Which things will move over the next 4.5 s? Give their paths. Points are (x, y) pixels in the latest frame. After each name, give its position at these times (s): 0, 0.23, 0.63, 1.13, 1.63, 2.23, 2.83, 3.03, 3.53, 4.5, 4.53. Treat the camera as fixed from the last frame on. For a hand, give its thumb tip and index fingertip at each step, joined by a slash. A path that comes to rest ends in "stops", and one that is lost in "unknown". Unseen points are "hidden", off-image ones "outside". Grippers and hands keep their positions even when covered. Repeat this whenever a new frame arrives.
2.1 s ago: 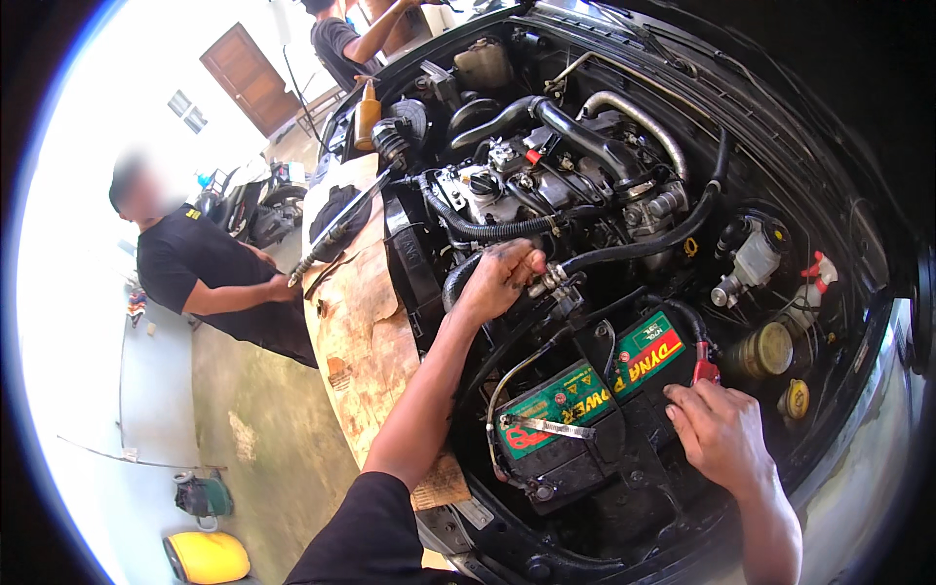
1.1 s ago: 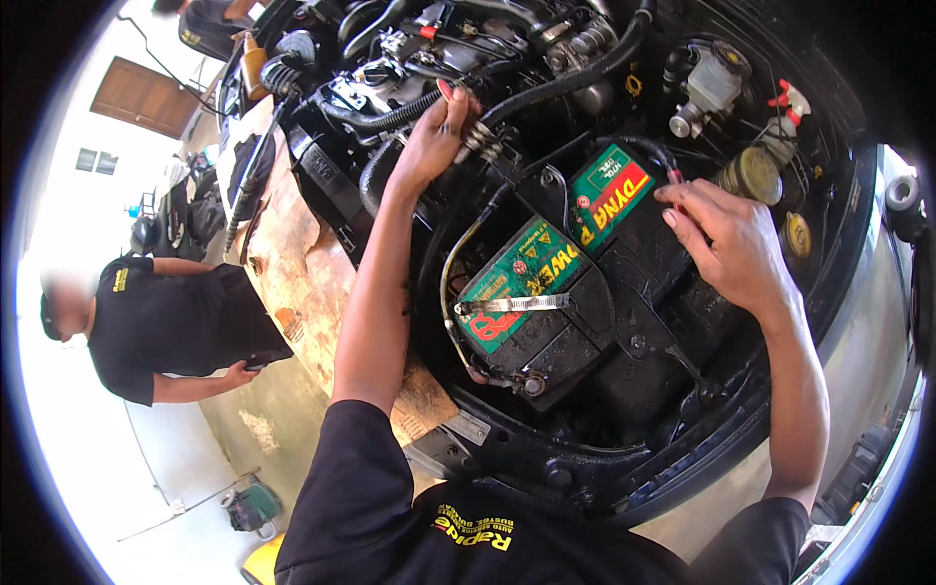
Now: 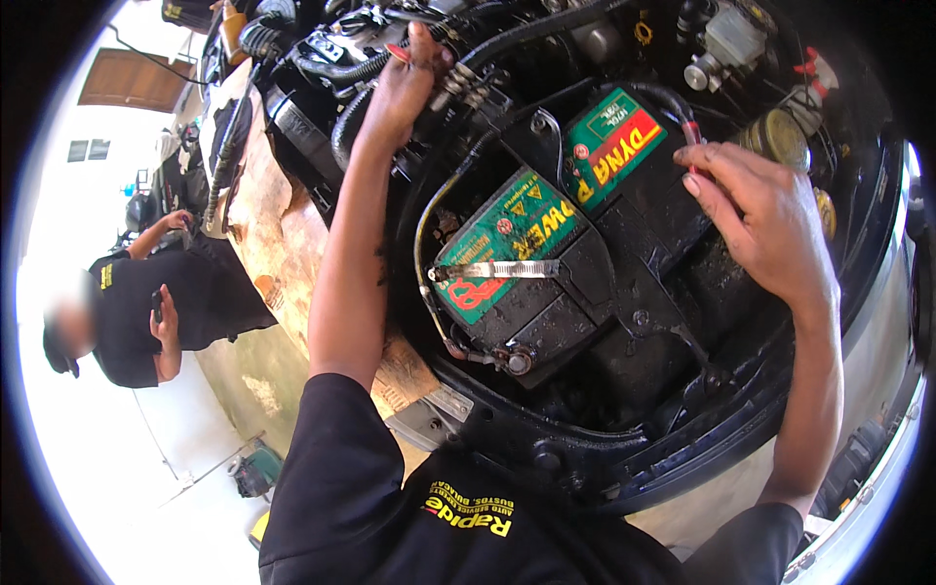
pink and white toothbrush: (399, 54) (420, 59) (420, 59) (421, 58) (421, 57) (421, 41) (455, 83) (448, 88) (440, 86) hidden hidden
left hand: (426, 25)/(445, 66) (440, 36)/(425, 76) (430, 24)/(419, 65) (403, 16)/(422, 59) (363, 21)/(442, 46) (298, 1)/(339, 3) (388, 20)/(383, 7) (387, 30)/(378, 12) (396, 26)/(390, 17) (425, 45)/(431, 33) (429, 49)/(435, 35)
right hand: (699, 180)/(695, 158) (704, 177)/(698, 155) (700, 176)/(694, 155) (710, 169)/(700, 143) (570, 134)/(524, 48) (445, 20)/(447, 10) (475, 63)/(472, 64) (478, 75)/(473, 73) (466, 80)/(457, 75) (482, 89)/(486, 86) (483, 89)/(488, 87)

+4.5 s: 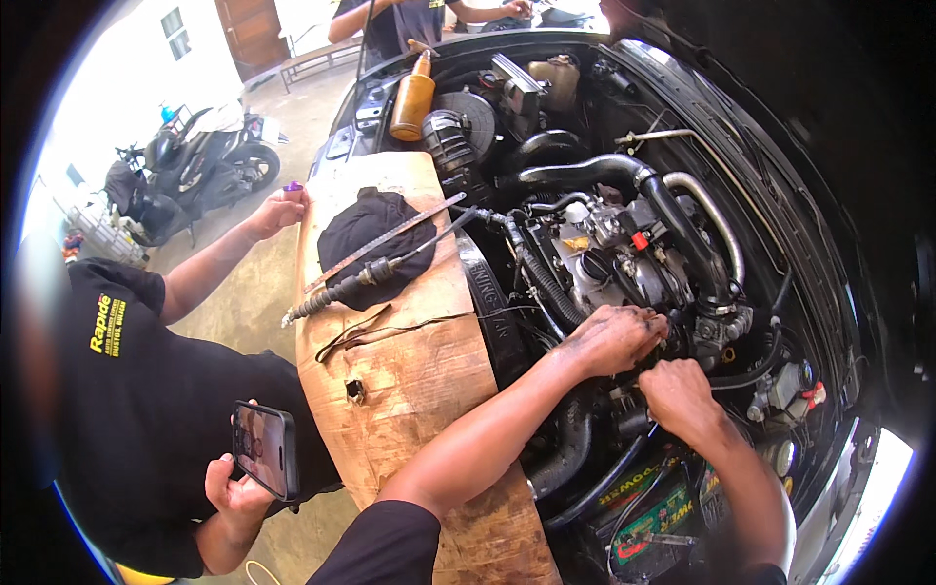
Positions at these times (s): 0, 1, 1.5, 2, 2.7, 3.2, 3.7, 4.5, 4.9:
pink and white toothbrush: hidden (712, 429) (677, 395) (737, 378) (656, 363) (662, 361) (655, 352) stops
left hand: (648, 342)/(654, 331) (648, 344)/(662, 337) (643, 330)/(654, 321) (638, 325)/(654, 316) (638, 331)/(644, 314) (637, 340)/(648, 337) (616, 360)/(631, 364) (623, 349)/(633, 351) (624, 343)/(634, 347)
right hand: (659, 392)/(661, 390) (737, 430)/(729, 417) (696, 414)/(692, 403) (741, 387)/(745, 378) (658, 362)/(666, 361) (661, 361)/(672, 355) (655, 359)/(664, 352) (660, 357)/(665, 352) (663, 354)/(666, 350)

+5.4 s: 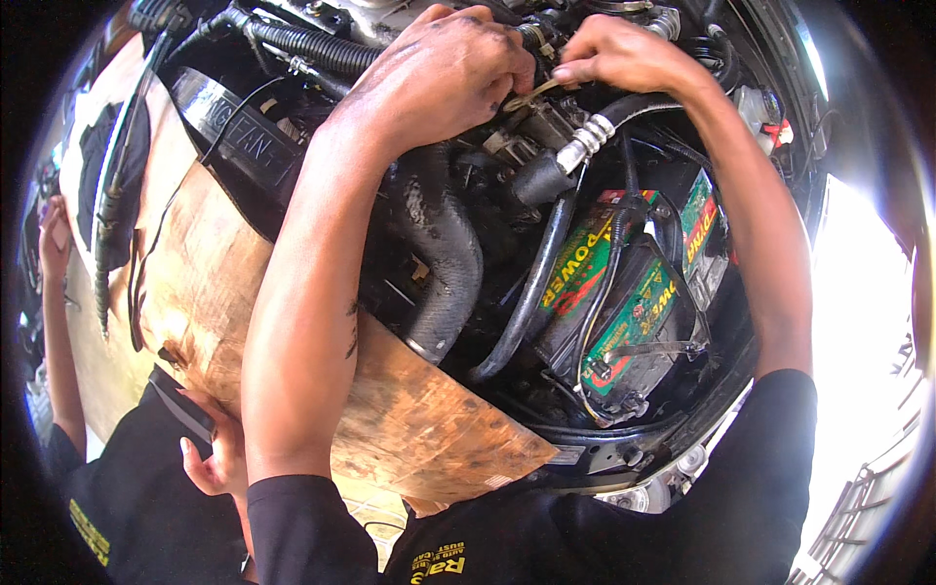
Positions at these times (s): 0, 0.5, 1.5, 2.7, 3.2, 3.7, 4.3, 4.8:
pink and white toothbrush: (550, 85) (557, 99) (571, 94) (658, 315) (653, 370) stops
slotted silver metal strip: (651, 348) (651, 348) (651, 348) hidden (625, 473) (588, 457) (543, 324) (668, 345)
left hand: (501, 80)/(513, 84) (508, 82)/(518, 87) (495, 120)/(519, 120) (631, 324)/(618, 308) (628, 521)/(621, 496) (575, 502)/(572, 472) (522, 422)/(530, 389) outside/(530, 18)
right hand: (562, 83)/(580, 80) (567, 83)/(575, 78) (592, 79)/(615, 73) (641, 355)/(648, 326) (600, 492)/(604, 476) (548, 499)/(555, 484) (518, 416)/(539, 384) (701, 341)/(701, 331)

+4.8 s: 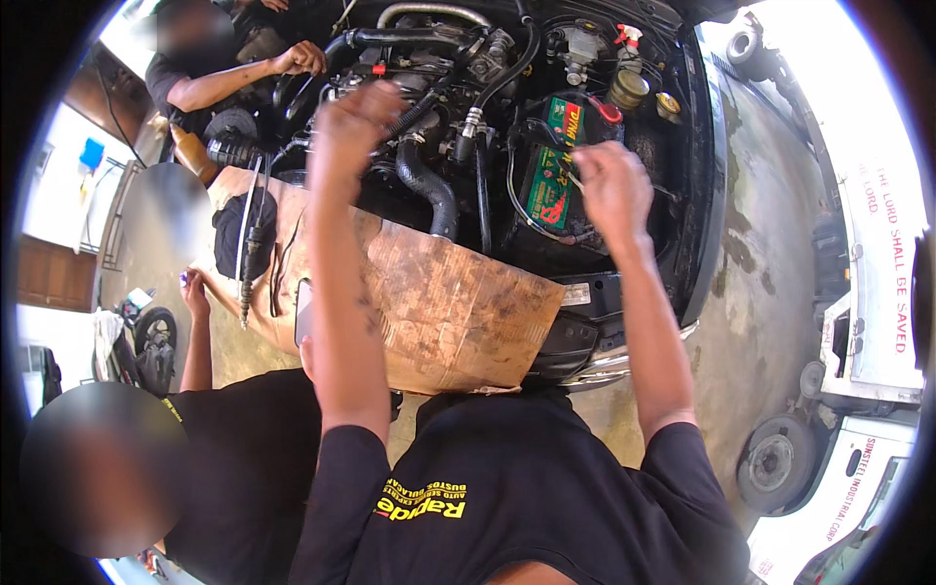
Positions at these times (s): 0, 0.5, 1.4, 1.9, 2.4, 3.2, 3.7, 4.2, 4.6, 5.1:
slotted silver metal strip: (573, 178) (550, 392) (521, 516) hidden hidden hidden hidden hidden hidden hidden
long rusty flat metal blade: hidden hidden hidden hidden hidden (648, 388) (565, 157) (465, 77) (462, 90) (455, 100)
left hand: (387, 86)/(395, 95) (263, 150)/(257, 151) (295, 121)/(303, 110) outside (655, 62)/(639, 44) (640, 311)/(627, 311) (454, 153)/(454, 137) (454, 115)/(455, 114) (450, 117)/(454, 106) (453, 112)/(457, 104)
right hand: (578, 157)/(584, 157) (658, 162)/(661, 161) (519, 514)/(518, 519) (550, 521)/(545, 523) (588, 527)/(585, 527) (642, 385)/(663, 365) (504, 150)/(503, 148) (455, 81)/(461, 80) (462, 78)/(469, 79) (457, 87)/(467, 82)

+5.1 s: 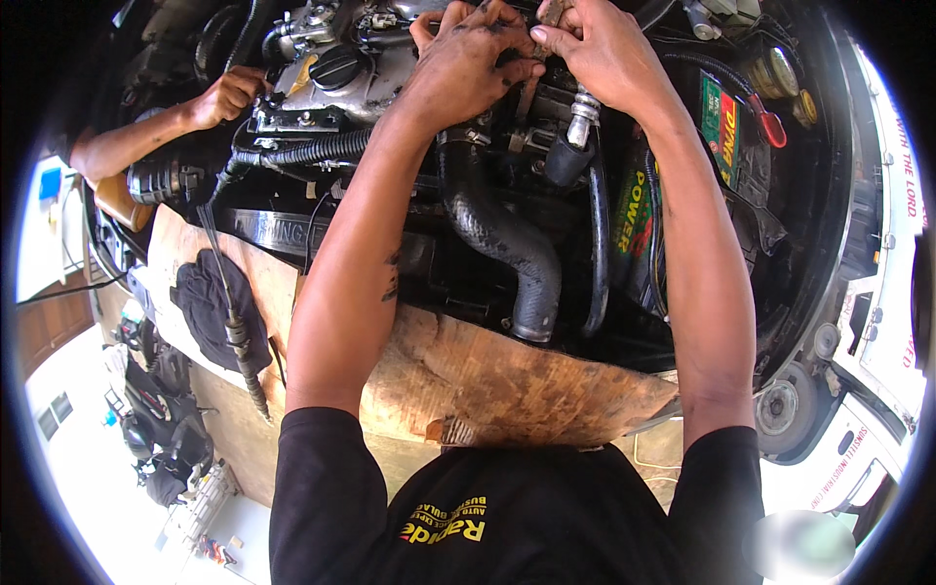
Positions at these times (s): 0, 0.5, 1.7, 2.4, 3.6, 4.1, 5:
left hand: (534, 68)/(538, 52) (522, 85)/(529, 72) (528, 78)/(538, 65) (527, 72)/(537, 58) stops
right hand: (549, 26)/(566, 19) (544, 40)/(562, 32) (553, 41)/(577, 36) (554, 37)/(577, 32) (558, 42)/(580, 38) (561, 30)/(583, 28) (556, 24)/(576, 20)

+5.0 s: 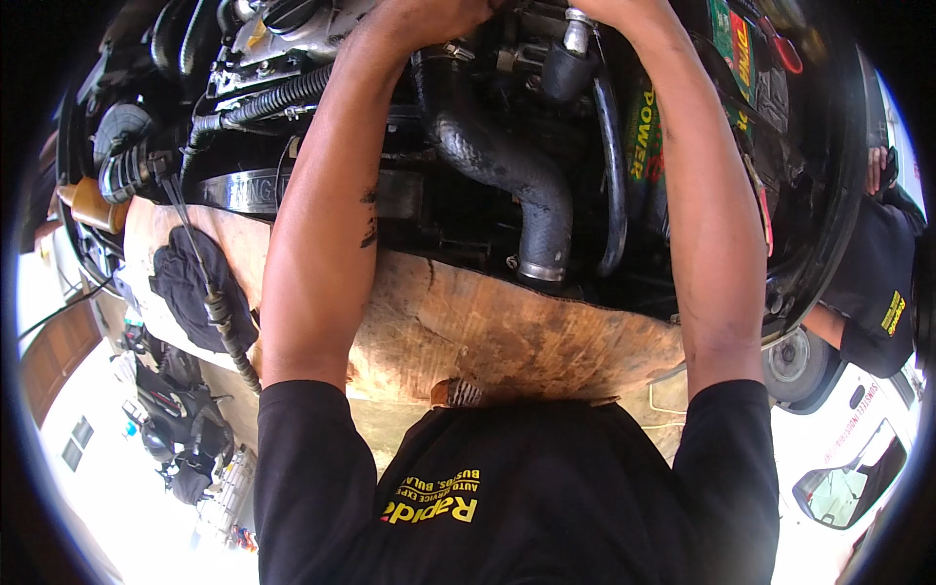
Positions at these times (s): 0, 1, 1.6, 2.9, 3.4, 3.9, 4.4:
left hand: outside outside outside (508, 10)/outside (489, 25)/(495, 12) (490, 16)/(509, 2) (503, 25)/(511, 4)

